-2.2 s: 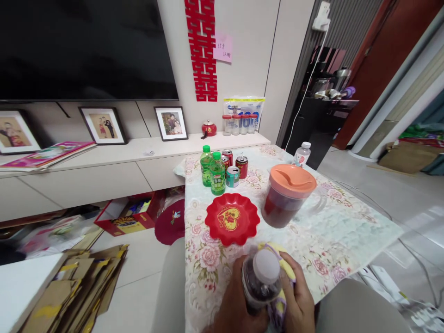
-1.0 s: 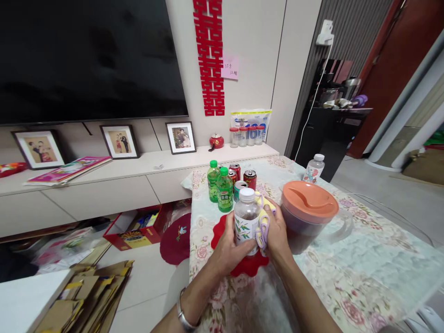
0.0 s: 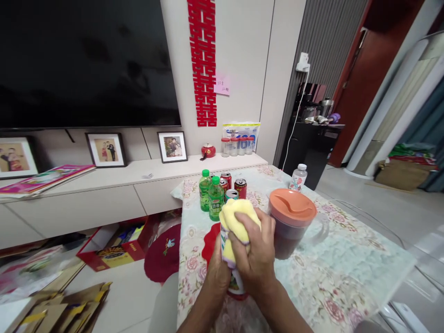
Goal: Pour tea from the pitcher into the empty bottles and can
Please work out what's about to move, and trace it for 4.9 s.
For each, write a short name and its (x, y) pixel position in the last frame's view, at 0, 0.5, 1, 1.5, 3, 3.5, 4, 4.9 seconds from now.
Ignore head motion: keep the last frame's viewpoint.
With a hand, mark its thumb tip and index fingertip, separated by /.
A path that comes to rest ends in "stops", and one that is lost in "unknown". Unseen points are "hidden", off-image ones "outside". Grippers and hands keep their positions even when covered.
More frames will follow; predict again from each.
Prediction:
clear bottle with white cap and white-yellow label: (232, 266) (216, 224) (228, 244) hidden hidden (232, 253) (227, 239) (228, 241)
yellow cloth with purple trim: (237, 225) (234, 256) (250, 228) (240, 244) (244, 246) (249, 247) (240, 266) (238, 269)
left hand: (233, 241)/(229, 225) (211, 231)/(209, 224) (228, 255)/(210, 229) unknown
right hand: (236, 232)/(234, 216) (235, 274)/(235, 258) (254, 222)/(252, 208) (240, 260)/(241, 241) (239, 261)/(239, 257) (253, 217)/(245, 213) (237, 264)/(248, 232) (239, 282)/(232, 265)

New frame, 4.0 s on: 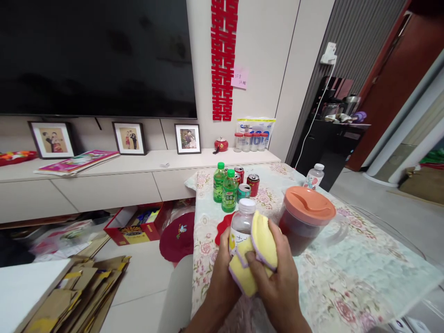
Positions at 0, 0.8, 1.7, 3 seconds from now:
clear bottle with white cap and white-yellow label: (242, 228) (244, 230) (244, 241) (240, 219)
yellow cloth with purple trim: (255, 253) (257, 255) (269, 264) (258, 263)
left hand: (251, 248)/(236, 226) (261, 262)/(241, 221) (255, 265)/(241, 226) (258, 225)/(242, 223)
right hand: (252, 251)/(264, 224) (256, 267)/(251, 251) (270, 238)/(264, 227) (252, 276)/(264, 257)

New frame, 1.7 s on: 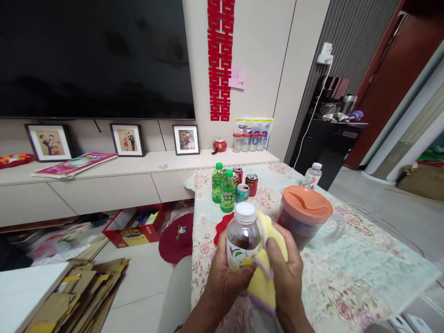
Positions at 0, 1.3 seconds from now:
clear bottle with white cap and white-yellow label: (242, 241) (238, 220)
yellow cloth with purple trim: (266, 264) (256, 262)
left hand: (252, 265)/(239, 226) (255, 225)/(240, 223)
right hand: (267, 238)/(262, 227) (250, 276)/(261, 257)

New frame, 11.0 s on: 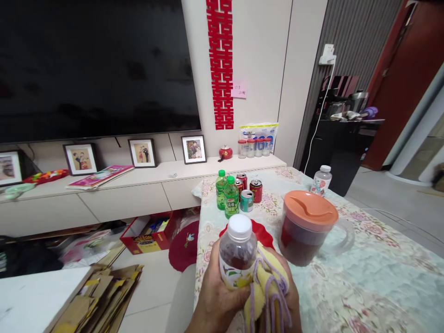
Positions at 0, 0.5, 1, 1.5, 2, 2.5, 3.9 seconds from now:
clear bottle with white cap and white-yellow label: (237, 255) (233, 244) (236, 230) (240, 235) (252, 235) (250, 257) (256, 259)
yellow cloth with purple trim: (268, 291) (261, 288) (255, 285) (264, 270) (271, 274) (282, 277) (272, 329)
left hand: (263, 293)/(235, 234) (253, 261)/(238, 235) (253, 240)/(233, 221) (249, 243)/(236, 227) (249, 252)/(239, 224) (252, 276)/(248, 243) (263, 283)/(257, 246)

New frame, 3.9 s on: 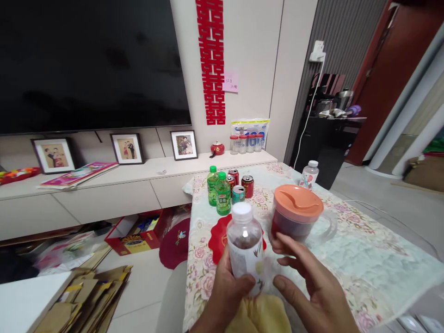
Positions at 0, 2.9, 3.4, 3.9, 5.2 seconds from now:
clear bottle with white cap and white-yellow label: (246, 252) (321, 183) stops
teal open can: (238, 194) (238, 194) (238, 194) (238, 194) (247, 199)
right hand: (276, 272)/(278, 238) (318, 172)/(324, 169) (321, 177)/(330, 175) (342, 208)/(330, 217) (336, 218)/(335, 237)

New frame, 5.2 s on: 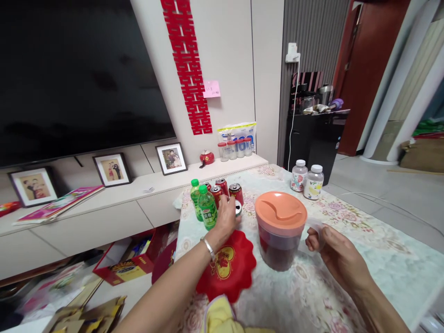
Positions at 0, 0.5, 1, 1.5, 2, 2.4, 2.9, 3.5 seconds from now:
teal open can: (236, 210) (226, 238) (224, 253) (227, 251) (227, 245) (227, 253) stops
tea pitcher with orange lid: (280, 229) (282, 230) (283, 229) (282, 236) (278, 254) (275, 255) (272, 257) (263, 260)
left hand: (236, 216)/(236, 203) (229, 245)/(227, 218) (227, 259)/(214, 227) (232, 255)/(223, 237) (233, 249)/(220, 230) (231, 257)/(218, 236) (226, 257)/(209, 235) (227, 257)/(212, 236)
right hand: (323, 227)/(326, 248) (318, 227)/(311, 232) (311, 224)/(323, 245) (312, 228)/(329, 252) (311, 237)/(324, 258) (305, 238)/(320, 258) (303, 237)/(314, 259) (286, 235)/(303, 248)

